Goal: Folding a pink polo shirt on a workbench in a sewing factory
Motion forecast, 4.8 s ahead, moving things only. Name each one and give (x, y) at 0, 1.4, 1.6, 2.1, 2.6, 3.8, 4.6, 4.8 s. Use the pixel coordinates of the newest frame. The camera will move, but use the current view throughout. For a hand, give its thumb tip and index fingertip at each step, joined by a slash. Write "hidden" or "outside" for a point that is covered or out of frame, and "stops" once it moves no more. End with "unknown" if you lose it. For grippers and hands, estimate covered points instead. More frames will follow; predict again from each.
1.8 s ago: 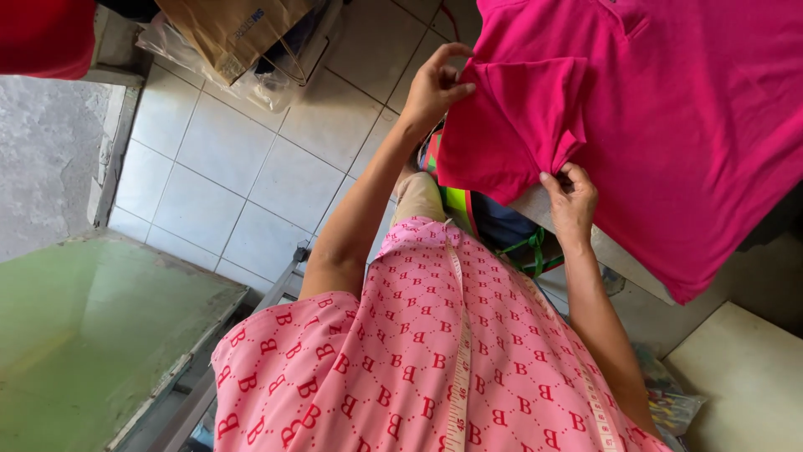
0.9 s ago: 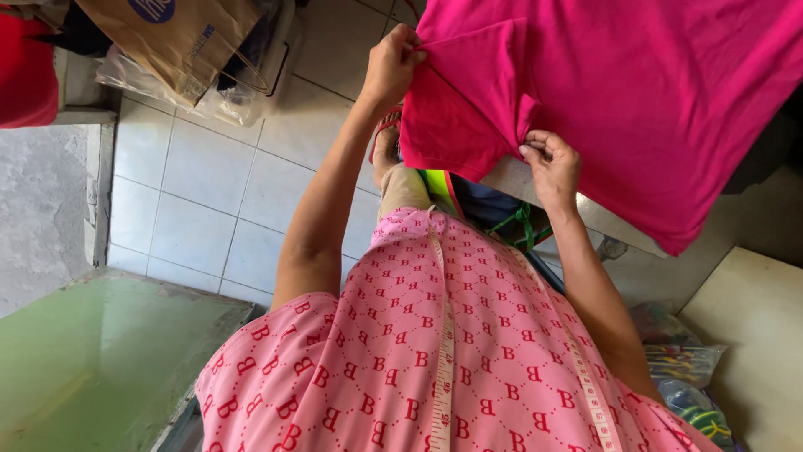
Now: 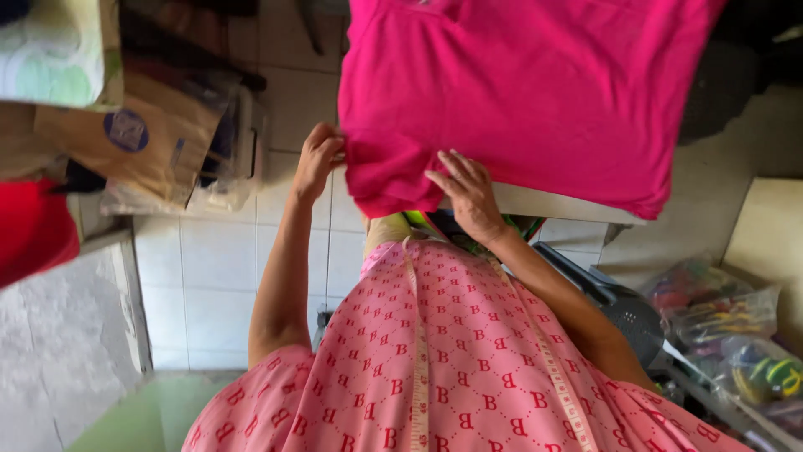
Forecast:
pink polo shirt: (514, 88) (552, 58) (548, 71) (537, 42) (543, 39) (548, 40) (542, 33) (544, 40)
left hand: (345, 137)/(343, 136) (363, 203)/(379, 197) (363, 213)/(378, 214) (364, 27)/(350, 38) (359, 97)/(353, 96) (326, 102)/(309, 89) (421, 30)/(418, 31) (297, 30)/(299, 38)
right hand: (442, 187)/(424, 175) (685, 201)/(689, 189) (686, 217)/(687, 208) (719, 101)/(738, 94) (634, 102)/(672, 94) (624, 86)/(664, 53) (462, 37)/(467, 17) (465, 37)/(467, 18)

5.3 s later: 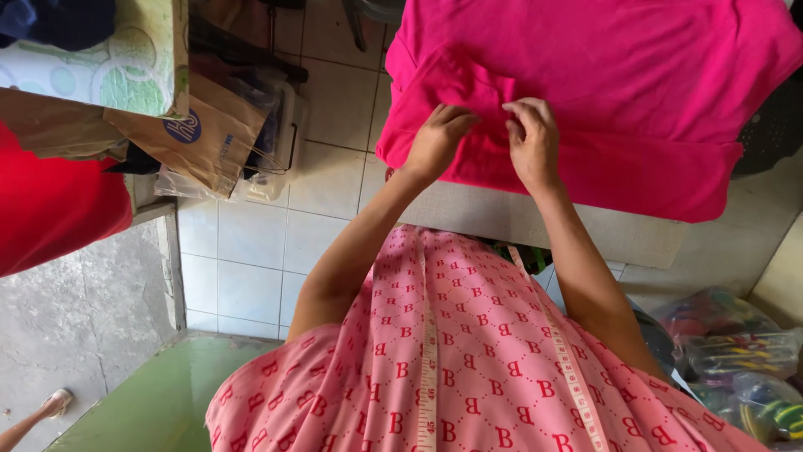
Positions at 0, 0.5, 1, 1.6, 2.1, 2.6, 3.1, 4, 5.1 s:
pink polo shirt: (577, 100) (577, 93) (575, 94) (578, 92) (579, 87) (584, 102) (559, 87) (547, 74) (562, 71)
left hand: (468, 126)/(475, 118) (494, 132)/(489, 131) (491, 118)/(481, 136) (475, 147)/(473, 145) (492, 137)/(500, 134) (480, 140)/(488, 132) (388, 131)/(390, 127) (195, 243)/(197, 246) (70, 48)/(60, 53)
right hand: (510, 120)/(506, 104) (507, 121)/(504, 103) (503, 121)/(501, 104) (500, 125)/(501, 108) (501, 126)/(502, 110) (499, 132)/(500, 116) (493, 139)/(495, 125) (516, 125)/(512, 113) outside

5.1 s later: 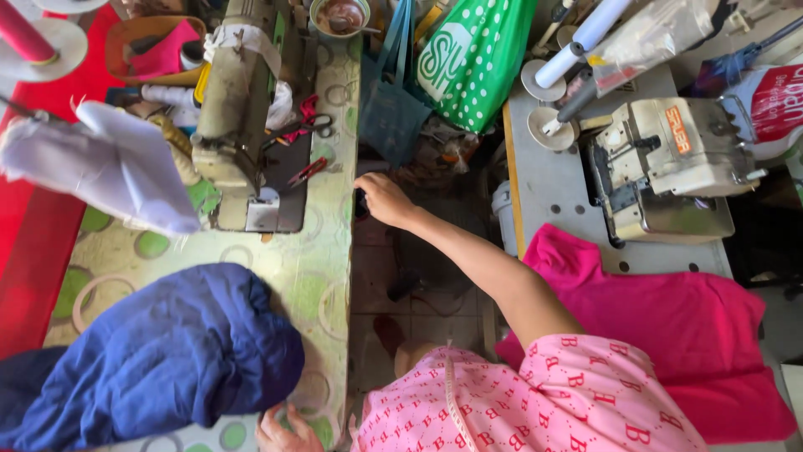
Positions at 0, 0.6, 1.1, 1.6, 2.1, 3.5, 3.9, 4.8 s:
pink polo shirt: (652, 333) (652, 333) (652, 333) (652, 333) (652, 333) (667, 361) (672, 365) (688, 362)
red-handled thread snips: (307, 172) (307, 188) (369, 252) (510, 385) outside (681, 438) (689, 429) (635, 391)
right hand: (369, 194)/(353, 186) (318, 186)/(320, 184) (375, 258)/(373, 263) (497, 385)/(501, 391) outside (663, 441)/(663, 431) (670, 429)/(670, 420) (623, 388)/(623, 391)

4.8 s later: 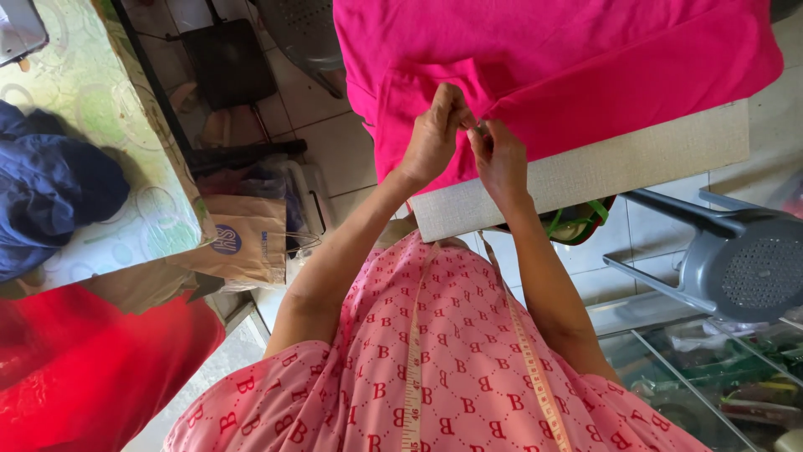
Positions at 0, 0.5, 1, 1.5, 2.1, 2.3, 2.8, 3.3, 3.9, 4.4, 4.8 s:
pink polo shirt: (552, 63) (545, 59) (509, 35) (509, 35) (516, 44) (518, 40) (538, 35) (548, 27) (552, 22) (546, 22) (538, 23)
red-handled thread snips: (479, 129) (481, 128) (533, 138) (330, 173) (142, 224) (133, 214) (140, 214) stops
left hand: (458, 109)/(460, 108) (462, 123)/(461, 123) (196, 170)/(189, 173) (329, 185)/(326, 157) (144, 206)/(128, 205) (129, 218)/(120, 231) (403, 161)/(388, 121) (368, 80)/(349, 54) (391, 13)/outside outside outside
right hand: (472, 130)/(479, 134) (475, 129)/(481, 141) (523, 142)/(524, 131) (329, 156)/(329, 149) (521, 89)/(545, 53) (524, 92)/(551, 56) (643, 63)/(683, 20) outside outside outside outside

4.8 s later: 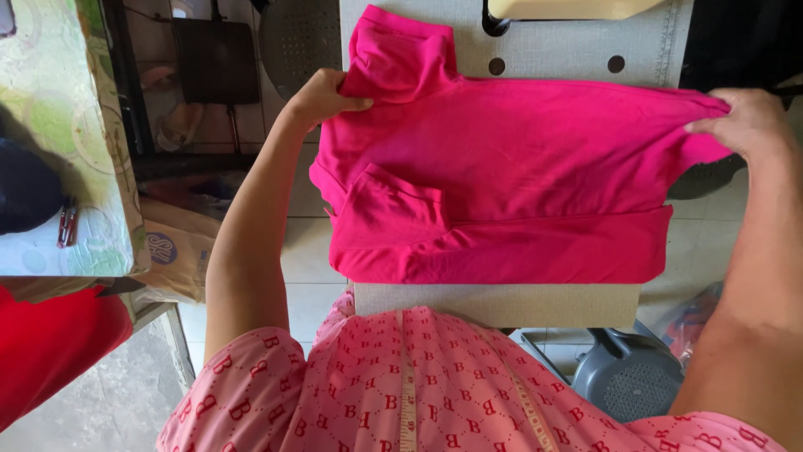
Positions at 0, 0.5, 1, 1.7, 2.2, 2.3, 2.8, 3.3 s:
pink polo shirt: (502, 176) (495, 225) (495, 220) (502, 217) (506, 228) (506, 227) (502, 230) (503, 243)
left hand: (372, 105)/(354, 98) (353, 236)/(350, 247) (369, 280)/(375, 280) (404, 267)/(390, 231) (326, 177)/(328, 183) (319, 178)/(323, 188) (442, 281)/(438, 272) (448, 331)/(442, 332)
right hand: (681, 127)/(699, 103) (672, 224)/(664, 216) (666, 258)/(670, 236) (573, 212)/(607, 188) (602, 203)/(631, 181) (618, 208)/(646, 187) (636, 215)/(660, 195) (637, 209)/(660, 192)

